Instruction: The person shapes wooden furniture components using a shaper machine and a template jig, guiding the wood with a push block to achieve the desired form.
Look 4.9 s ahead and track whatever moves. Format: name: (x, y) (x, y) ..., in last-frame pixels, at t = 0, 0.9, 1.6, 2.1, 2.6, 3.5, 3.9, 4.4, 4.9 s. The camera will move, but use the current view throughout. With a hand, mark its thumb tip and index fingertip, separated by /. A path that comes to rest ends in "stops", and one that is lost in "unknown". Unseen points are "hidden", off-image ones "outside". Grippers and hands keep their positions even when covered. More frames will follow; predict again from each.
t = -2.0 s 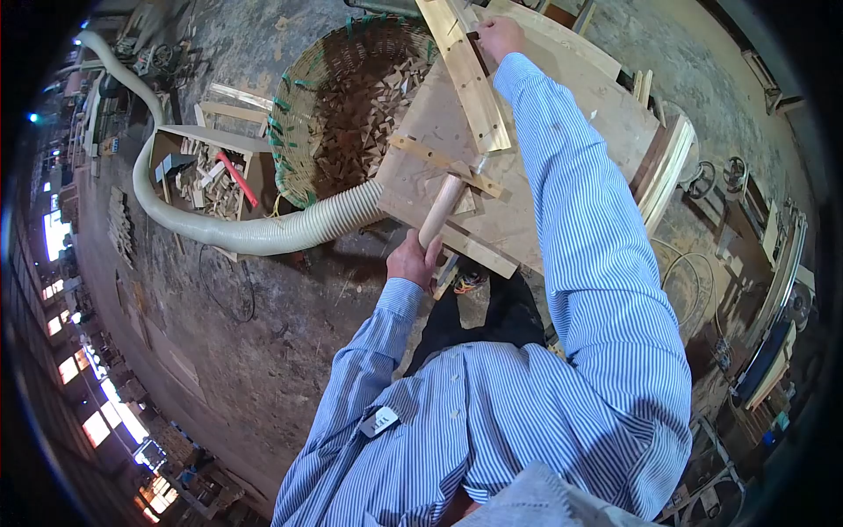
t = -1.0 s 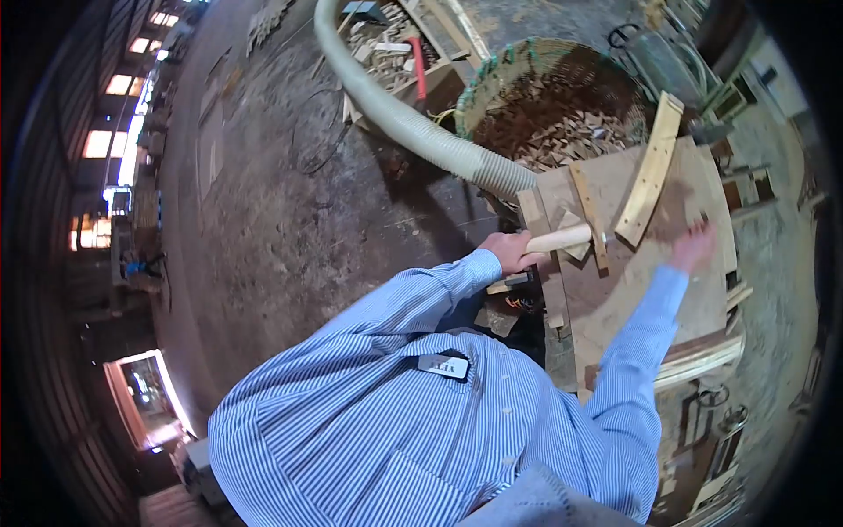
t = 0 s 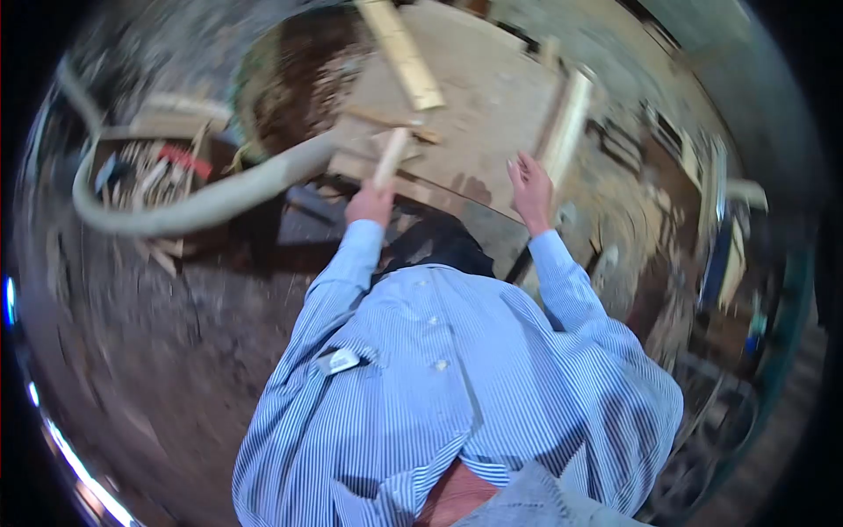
plywood sliding jig with wooden handle: (454, 119) (463, 111) (454, 115) (451, 108) (451, 100) (466, 61) (458, 81) (446, 112) (441, 97)
brownish curved wood strip: (555, 121) (556, 114) (458, 85) (432, 65) (433, 50) (454, 27) (447, 39) (447, 72) (430, 65)
left hand: (394, 184)/(374, 191) (394, 182)/(374, 188) (392, 183)/(372, 191) (393, 181)/(374, 189) (397, 172)/(377, 180) (420, 123)/(395, 131) (409, 143)/(389, 152) (393, 181)/(373, 189) (391, 183)/(371, 189)
right hand: (511, 168)/(519, 159) (525, 137)/(544, 125) (458, 91)/(468, 77) (429, 71)/(437, 64) (431, 58)/(440, 51) (453, 32)/(458, 27) (450, 53)/(458, 44) (447, 83)/(456, 77) (432, 71)/(437, 69)

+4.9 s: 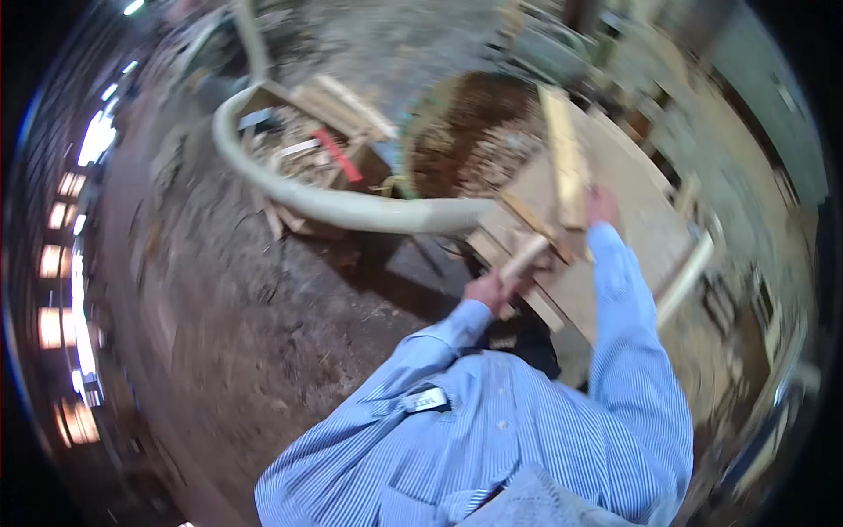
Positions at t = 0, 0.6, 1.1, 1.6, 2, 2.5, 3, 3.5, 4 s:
plywood sliding jig with wooden handle: (589, 224) (605, 222) (620, 202) (618, 210) (601, 230) (594, 227) (607, 214) (623, 199) (613, 217)
brownish curved wood strip: (589, 184) (601, 157) (618, 142) (620, 149) (602, 179) (590, 163) (603, 148) (619, 133) (623, 146)
left hand: (517, 283)/(498, 279) (535, 267)/(516, 267) (559, 241)/(538, 240) (550, 252)/(529, 250) (528, 275)/(508, 273) (521, 283)/(502, 281) (541, 262)/(521, 262) (562, 238)/(543, 235) (546, 257)/(524, 255)
right hand: (589, 191)/(593, 190) (603, 174)/(606, 175) (619, 155)/(621, 155) (617, 175)/(626, 168) (603, 203)/(609, 201) (592, 185)/(597, 188) (606, 166)/(609, 165) (619, 151)/(624, 148) (624, 178)/(630, 173)

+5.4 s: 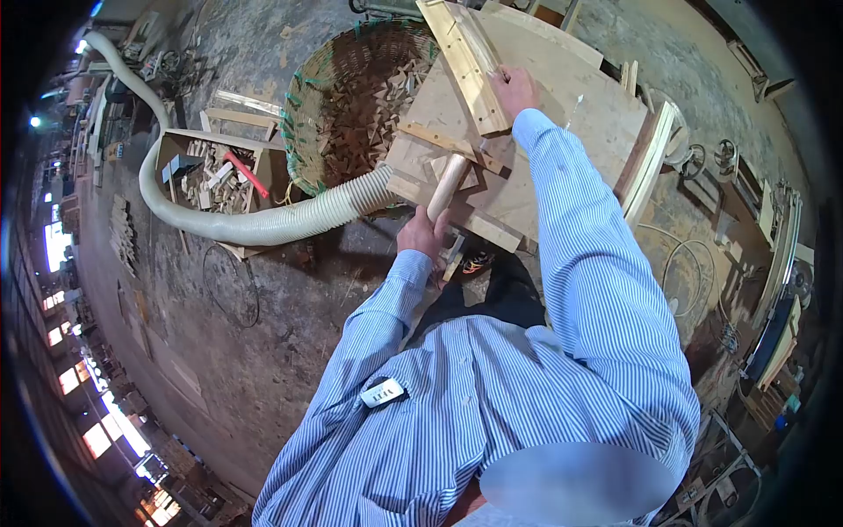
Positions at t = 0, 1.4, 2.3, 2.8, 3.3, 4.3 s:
plywood sliding jig with wooden handle: (514, 134) (494, 167) (514, 130) (520, 126) (501, 159) (505, 140)
brownish curved wood strip: (482, 50) (470, 85) (482, 40) (490, 38) (475, 70) (473, 42)
left hand: (447, 214)/(427, 219) (430, 249)/(411, 251) (449, 207)/(430, 212) (453, 200)/(432, 204) (435, 237)/(416, 238) (444, 220)/(425, 223)
right hand: (489, 75)/(500, 70) (486, 111)/(492, 109) (494, 63)/(497, 59) (496, 62)/(500, 56) (497, 101)/(502, 89) (487, 65)/(492, 60)

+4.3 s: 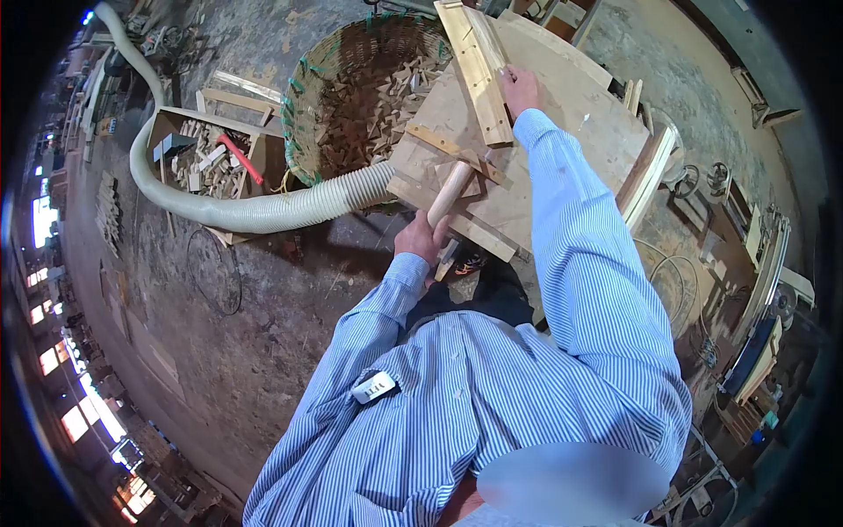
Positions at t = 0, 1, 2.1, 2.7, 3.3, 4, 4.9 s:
plywood sliding jig with wooden handle: (514, 148) (518, 152) (508, 161) (525, 132) (520, 149) (495, 174) (523, 129)
brownish curved wood strip: (490, 47) (509, 57) (482, 57) (502, 37) (513, 48) (472, 59) (497, 30)
left hand: (446, 221)/(427, 223) (443, 223)/(423, 225) (436, 238)/(418, 239) (460, 197)/(438, 201) (445, 221)/(425, 221) (431, 247)/(412, 246) (458, 201)/(437, 204)
right hand: (501, 71)/(506, 67) (516, 86)/(525, 76) (489, 77)/(494, 73) (509, 49)/(510, 47) (510, 75)/(520, 65) (483, 82)/(490, 79) (502, 45)/(503, 44)

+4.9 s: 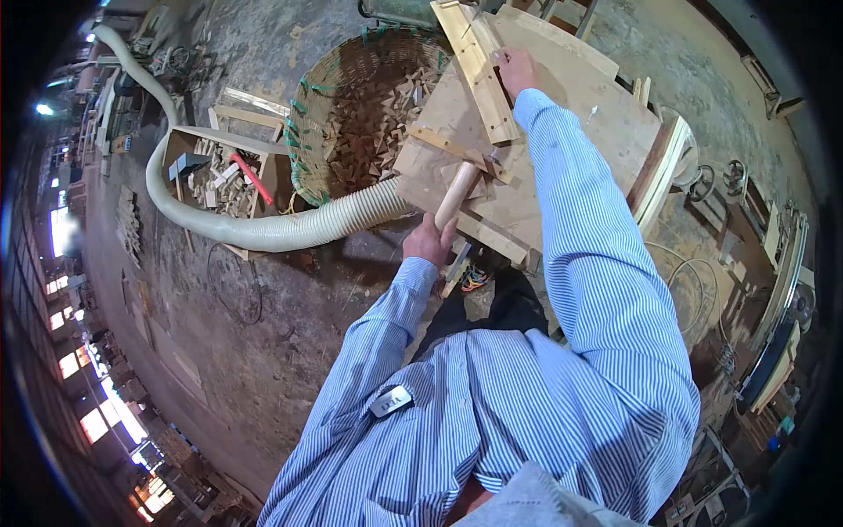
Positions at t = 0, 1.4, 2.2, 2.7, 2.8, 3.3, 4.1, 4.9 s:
plywood sliding jig with wooden handle: (519, 145) (491, 193) (511, 158) (522, 142) (520, 143) (508, 170) (491, 201) (509, 164)
brownish curved wood strip: (487, 40) (464, 73) (478, 39) (488, 30) (489, 31) (473, 47) (457, 71) (472, 43)
left hand: (454, 223)/(434, 226) (427, 273)/(411, 274) (446, 236)/(429, 239) (456, 216)/(436, 220) (456, 218)/(436, 222) (440, 248)/(421, 251) (424, 277)/(408, 279) (441, 247)/(425, 248)
right hand: (494, 55)/(496, 53) (467, 87)/(475, 82) (481, 48)/(487, 46) (489, 36)/(495, 34) (489, 39)/(496, 35) (474, 64)/(486, 61) (465, 78)/(473, 81) (475, 45)/(482, 50)

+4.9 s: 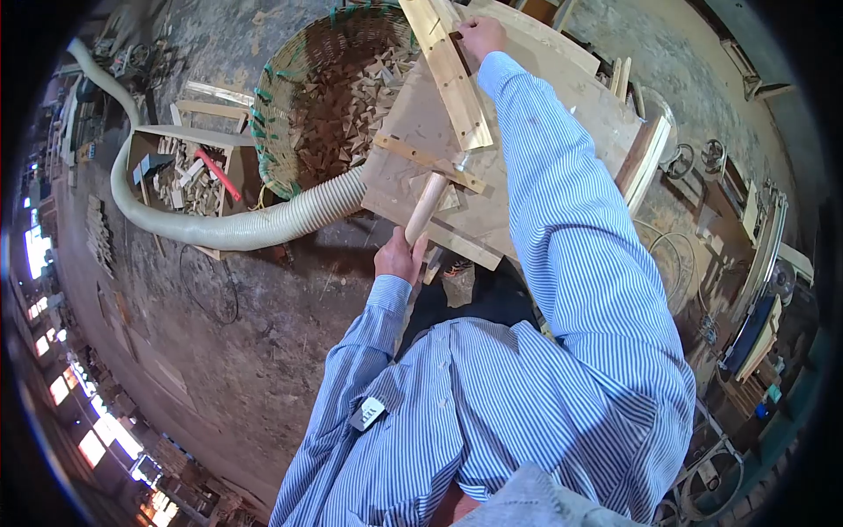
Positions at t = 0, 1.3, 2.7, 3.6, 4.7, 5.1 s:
plywood sliding jig with wooden handle: (493, 148) (492, 166) (502, 191) (497, 190) (476, 189) (475, 186)
brownish curved wood strip: (452, 21) (642, 74) hidden hidden hidden hidden
pale curved wood strip: (645, 163) (645, 163) (596, 205) (520, 160) (469, 115) (472, 107)
left hand: (424, 237)/(407, 239) (423, 238)/(403, 240) (413, 271)/(393, 268) (410, 270)/(391, 271) (414, 263)/(393, 265) (416, 260)/(395, 262)
right hand: (454, 23)/(462, 28) (629, 78)/(618, 73) (569, 252)/(591, 238) (521, 187)/(535, 177) (457, 136)/(471, 119) (459, 131)/(472, 114)

